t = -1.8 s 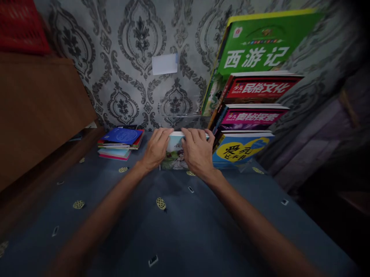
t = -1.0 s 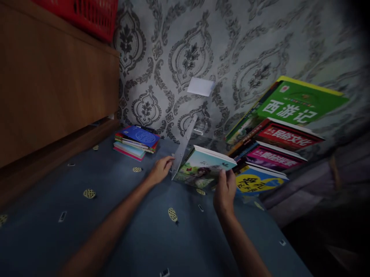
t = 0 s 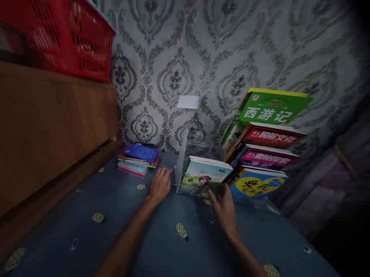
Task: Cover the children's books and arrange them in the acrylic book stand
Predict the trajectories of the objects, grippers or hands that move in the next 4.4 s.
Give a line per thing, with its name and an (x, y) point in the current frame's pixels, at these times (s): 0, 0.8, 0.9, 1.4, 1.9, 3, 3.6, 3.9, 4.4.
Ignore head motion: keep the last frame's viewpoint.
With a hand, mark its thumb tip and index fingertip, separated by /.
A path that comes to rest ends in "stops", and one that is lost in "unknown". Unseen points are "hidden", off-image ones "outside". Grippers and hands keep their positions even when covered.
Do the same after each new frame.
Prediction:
plain blue book with a circle design: (140, 152) (145, 157) (148, 162) (175, 230) (171, 242) (171, 239) (178, 239) stops
left hand: (168, 176)/(173, 171) (152, 171)/(155, 166) (153, 183)/(158, 178) (164, 275)/(176, 257) (155, 213)/(163, 205) (156, 214)/(157, 201) outside/(179, 256) outside/(169, 246) outside/(170, 247)
right hand: (209, 190)/(218, 181) (196, 209)/(191, 199) (196, 209)/(190, 199) (188, 223)/(180, 211) (161, 221)/(162, 201) (174, 244)/(173, 214) outside/(178, 252) outside/(182, 257) outside/(190, 257)

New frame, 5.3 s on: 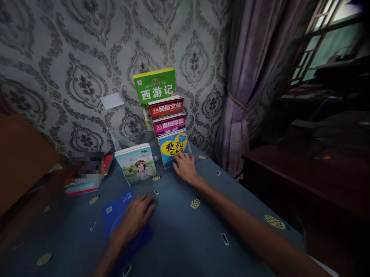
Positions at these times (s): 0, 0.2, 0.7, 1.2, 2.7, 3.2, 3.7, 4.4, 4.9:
left hand: (153, 204)/(156, 200) (153, 204)/(155, 201) (151, 205)/(154, 201) (145, 194)/(149, 186) (171, 163)/(163, 150) (170, 163)/(165, 151) (169, 162)/(162, 152) stops
right hand: (174, 162)/(173, 161) (174, 163)/(173, 162) (176, 162)/(173, 163) (176, 163)/(172, 162) (182, 160)/(176, 156) (178, 162)/(174, 159) (180, 159)/(175, 157) stops

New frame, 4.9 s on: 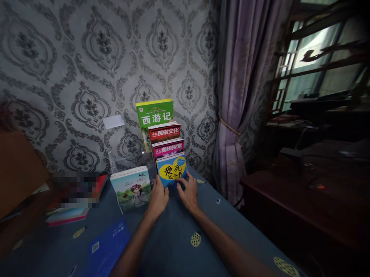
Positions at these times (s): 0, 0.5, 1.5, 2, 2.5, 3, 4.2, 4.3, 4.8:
left hand: (165, 187)/(158, 174) (165, 188)/(159, 175) (164, 187)/(159, 175) (162, 183)/(162, 179) (162, 181)/(161, 177) (159, 177)/(157, 175) (122, 245)/(124, 225) (115, 244)/(119, 225) (86, 201)/(83, 193)
right hand: (179, 183)/(176, 180) (184, 171)/(186, 163) (183, 173)/(183, 165) (184, 175)/(184, 167) (183, 175)/(183, 168) (184, 175)/(183, 166) (157, 222)/(158, 209) (143, 243)/(141, 225) outside/(95, 253)

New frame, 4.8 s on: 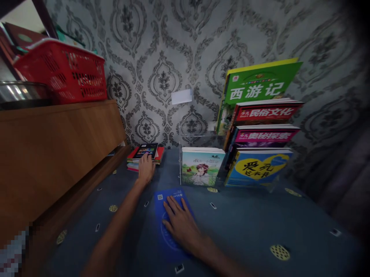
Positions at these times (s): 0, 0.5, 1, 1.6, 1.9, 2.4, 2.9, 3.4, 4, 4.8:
glossy black and navy book: (146, 152) (150, 149) (151, 150) (149, 152) (147, 154) (147, 156) (147, 158) (148, 160) (151, 174) (146, 184)
blue-purple illustrated book with gold title: hidden hidden hidden hidden hidden hidden (134, 154) (134, 155) (145, 162) (145, 162)
left hand: (155, 163)/(152, 157) (149, 150)/(147, 153) (148, 153)/(146, 155) (143, 149)/(142, 155) (149, 158)/(147, 160) (134, 157)/(135, 158) (139, 169)/(137, 167) (139, 173)/(137, 172) (148, 181)/(145, 173) (140, 179)/(138, 179)
right hand: (162, 220)/(162, 203) (165, 219)/(162, 206) (165, 219)/(162, 205) (153, 167)/(153, 169) (150, 160)/(151, 162) (148, 164)/(150, 163) (154, 166)/(156, 165) (152, 169)/(157, 164) (154, 178)/(158, 178) (174, 246)/(170, 218)

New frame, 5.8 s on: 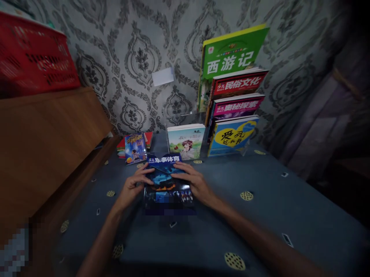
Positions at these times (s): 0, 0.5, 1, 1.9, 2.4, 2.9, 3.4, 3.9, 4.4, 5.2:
glossy black and navy book: (166, 184) (170, 191) stops
left hand: (149, 183)/(152, 186) (153, 178)/(156, 173) (155, 177)/(157, 171) (155, 179)/(158, 171) (166, 194)/(166, 184) (170, 203)/(172, 191) (172, 177)/(182, 171) (176, 182)/(186, 176) (174, 174)/(182, 167) (181, 198)/(196, 190)
right hand: (181, 179)/(171, 176) (167, 189)/(159, 184) (162, 184)/(170, 168) (177, 211)/(173, 188) (176, 213)/(174, 191) (181, 208)/(177, 191) (191, 190)/(184, 183) (191, 189)/(185, 183) (190, 171)/(182, 168) (189, 171)/(182, 167)

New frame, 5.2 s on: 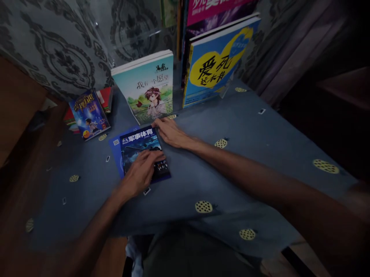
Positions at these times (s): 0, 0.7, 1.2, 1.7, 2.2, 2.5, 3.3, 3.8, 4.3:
glossy black and navy book: (143, 156) (143, 156) (143, 156) (143, 159) (141, 160) (120, 129) (165, 165) stops
left hand: (151, 165)/(166, 153) (156, 185)/(173, 177) (124, 172)/(124, 160) (120, 165)/(116, 155) (123, 165)/(121, 159) (100, 166)/(101, 148) (152, 164)/(149, 150) (149, 159)/(144, 145) (143, 158)/(144, 148)
right hand: (160, 131)/(152, 128) (151, 145)/(144, 138) (136, 171)/(126, 170) (137, 175)/(130, 177) (138, 165)/(135, 170) (160, 118)/(143, 132) (161, 133)/(153, 134) (152, 154)/(148, 155) (164, 157)/(156, 155)

